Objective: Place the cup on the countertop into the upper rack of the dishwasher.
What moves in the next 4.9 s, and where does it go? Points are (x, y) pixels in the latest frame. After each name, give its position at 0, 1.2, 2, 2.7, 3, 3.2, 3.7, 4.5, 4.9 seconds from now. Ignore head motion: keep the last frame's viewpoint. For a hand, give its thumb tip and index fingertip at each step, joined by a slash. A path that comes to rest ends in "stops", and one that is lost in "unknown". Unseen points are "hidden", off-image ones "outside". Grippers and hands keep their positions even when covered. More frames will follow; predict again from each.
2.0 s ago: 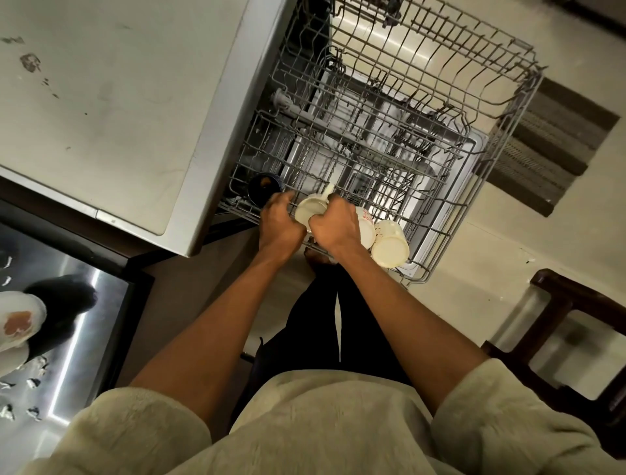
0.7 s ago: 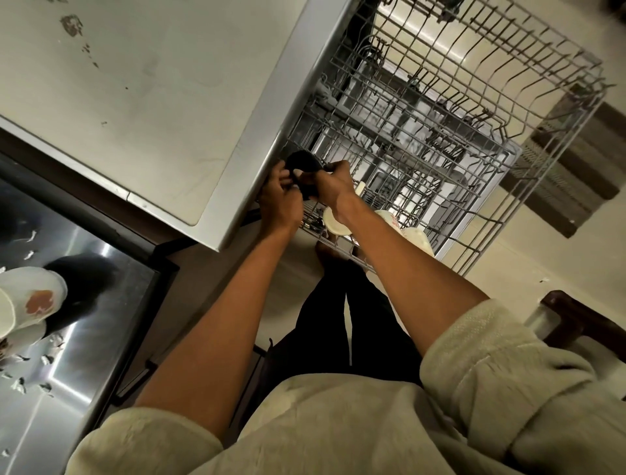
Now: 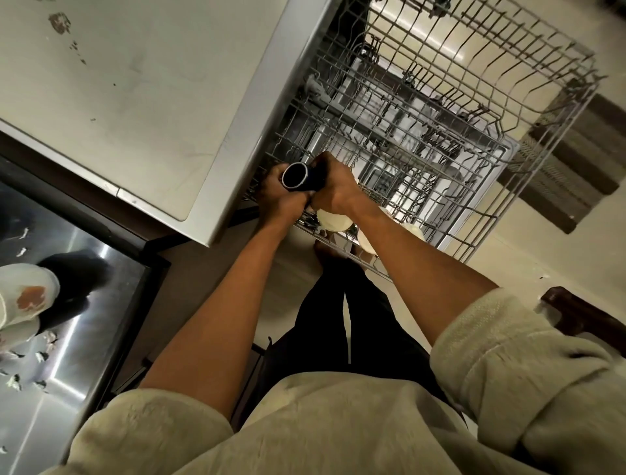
dark blue cup: (302, 176) (303, 187) (304, 184) (304, 185) stops
left hand: (314, 195)/(292, 169) (294, 193)/(291, 170) (295, 195)/(293, 168) (316, 218)/(306, 185) (316, 216)/(310, 183) (335, 232)/(336, 195) (353, 254)/(346, 221) (285, 287)/(259, 229) (77, 376)/outside
right hand: (306, 200)/(314, 167) (303, 196)/(303, 179) (303, 197)/(317, 195) (316, 220)/(333, 184) (336, 225)/(351, 184) (354, 235)/(378, 200) (389, 259)/(415, 229) (294, 265)/(304, 197) (72, 348)/(35, 286)

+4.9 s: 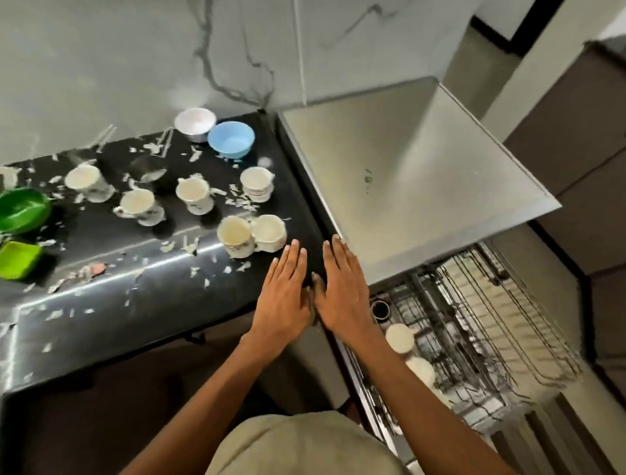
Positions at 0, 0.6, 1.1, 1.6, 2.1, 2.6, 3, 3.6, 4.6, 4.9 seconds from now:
white teacup with orange flower: (268, 233) (268, 231) (280, 248) (321, 283) (424, 335) (464, 349) (466, 355) (478, 392) (466, 391) (467, 391)
left hand: (301, 285)/(297, 246) (215, 272)/(218, 231) (237, 277)/(239, 239) (317, 304)/(312, 265) (442, 359)/(434, 327) (453, 366)/(472, 340) (446, 366)/(459, 346) (447, 383)/(462, 372) (444, 388)/(455, 385) (448, 387)/(459, 383)
right hand: (311, 273)/(324, 241) (258, 249)/(271, 214) (267, 253)/(286, 234) (334, 291)/(339, 277) (439, 356)/(451, 334) (457, 349)/(480, 339) (462, 347)/(484, 352) (470, 382)/(487, 391) (462, 386)/(477, 391) (462, 383)/(474, 392)

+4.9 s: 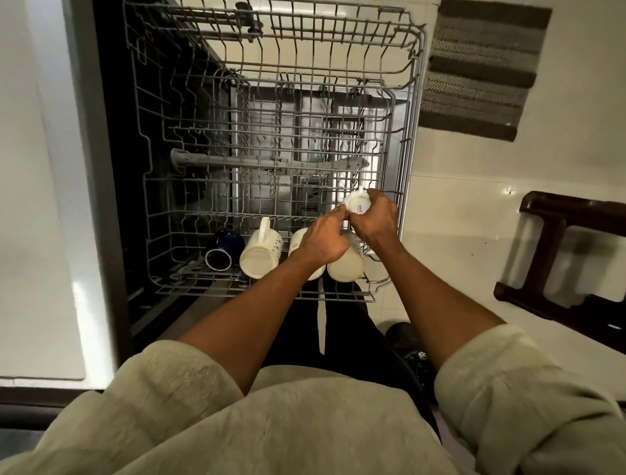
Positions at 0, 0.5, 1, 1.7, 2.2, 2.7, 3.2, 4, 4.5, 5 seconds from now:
white teacup with yellowish rim: outside outside outside outside outside outside outside outside (51, 384) (278, 228)
left hand: (337, 241)/(344, 210) (344, 240)/(346, 208) (328, 240)/(332, 192) (182, 294)/(127, 247) outside outside outside outside (70, 426)/(3, 390) (267, 262)/(262, 217)
right hand: (345, 210)/(362, 196) (349, 217)/(366, 200) (351, 219)/(372, 189) (192, 275)/(162, 219) outside outside outside outside (70, 424)/(28, 373) (265, 258)/(281, 203)

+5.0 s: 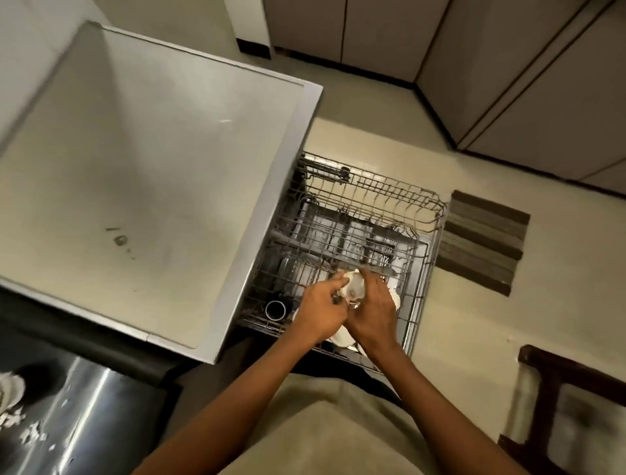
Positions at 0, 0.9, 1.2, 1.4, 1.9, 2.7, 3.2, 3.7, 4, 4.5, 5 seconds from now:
white teacup with yellowish rim: (351, 286) (368, 291) stops
white teacup with patterned band: (9, 390) (9, 390) (9, 390) (9, 390) (9, 390) (9, 390) (9, 390) (9, 390) (9, 390) outside outside
left hand: (343, 303)/(345, 276) (362, 299)/(367, 287) (363, 297)/(363, 283) (364, 296)/(362, 283) (367, 293)/(363, 283) (358, 296)/(357, 272) (280, 298)/(265, 259) (102, 389)/(68, 353) (5, 458)/outside outside outside
right hand: (340, 301)/(359, 270) (364, 295)/(373, 282) (366, 300)/(374, 282) (365, 302)/(374, 283) (368, 300)/(378, 282) (357, 297)/(370, 272) (283, 294)/(283, 254) (118, 368)/(102, 331) (33, 422)/(1, 391) outside outside

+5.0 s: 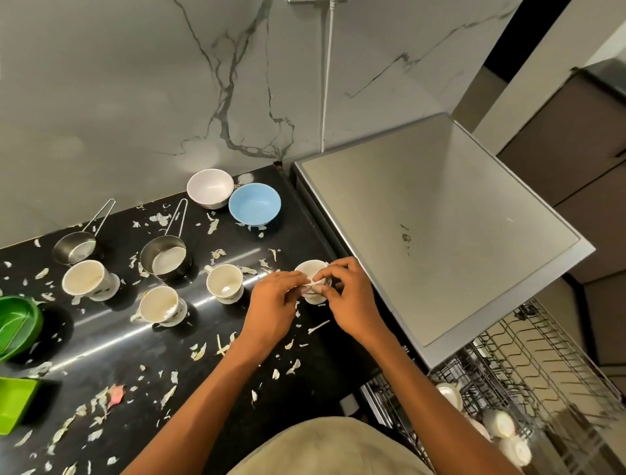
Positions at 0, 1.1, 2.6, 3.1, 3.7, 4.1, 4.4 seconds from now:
white teacup with patterned band: (313, 280) (544, 365) (500, 398) (493, 398) (489, 397) (488, 396) (484, 395)
left hand: (302, 287)/(309, 278) (532, 362)/(529, 353) (507, 386)/(511, 399) (499, 387)/(501, 402) (503, 390)/(498, 408) (513, 393)/(494, 408) (502, 395)/(489, 398)
right hand: (317, 287)/(315, 279) (544, 388)/(582, 367) (491, 403)/(507, 402) (481, 406)/(498, 403) (483, 405)/(495, 402) (485, 415)/(493, 403) (476, 415)/(488, 402)

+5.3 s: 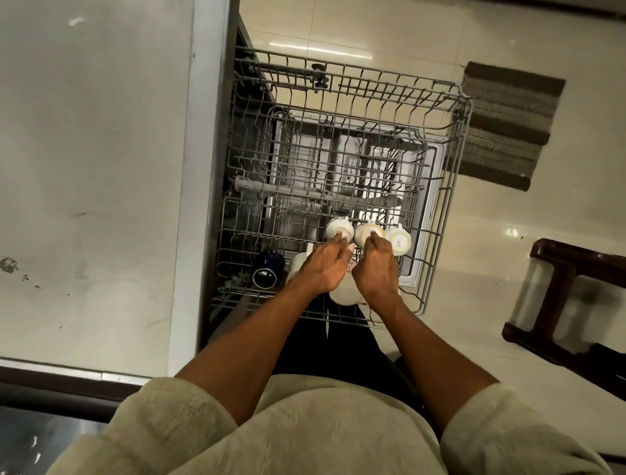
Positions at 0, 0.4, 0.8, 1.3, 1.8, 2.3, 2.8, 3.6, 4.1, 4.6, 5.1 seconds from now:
white teacup with blue flower: hidden hidden hidden hidden hidden outside outside outside outside outside (101, 426)
left hand: (351, 247)/(345, 238) (351, 254)/(342, 244) (355, 254)/(345, 244) (361, 255)/(346, 241) (320, 267)/(306, 223) (140, 371)/(75, 338) outside outside outside outside outside/(39, 458)
right hand: (367, 266)/(370, 244) (360, 270)/(367, 243) (358, 270)/(366, 245) (370, 272)/(372, 248) (322, 261)/(330, 216) (150, 355)/(125, 299) outside outside outside outside (124, 457)/(71, 433)

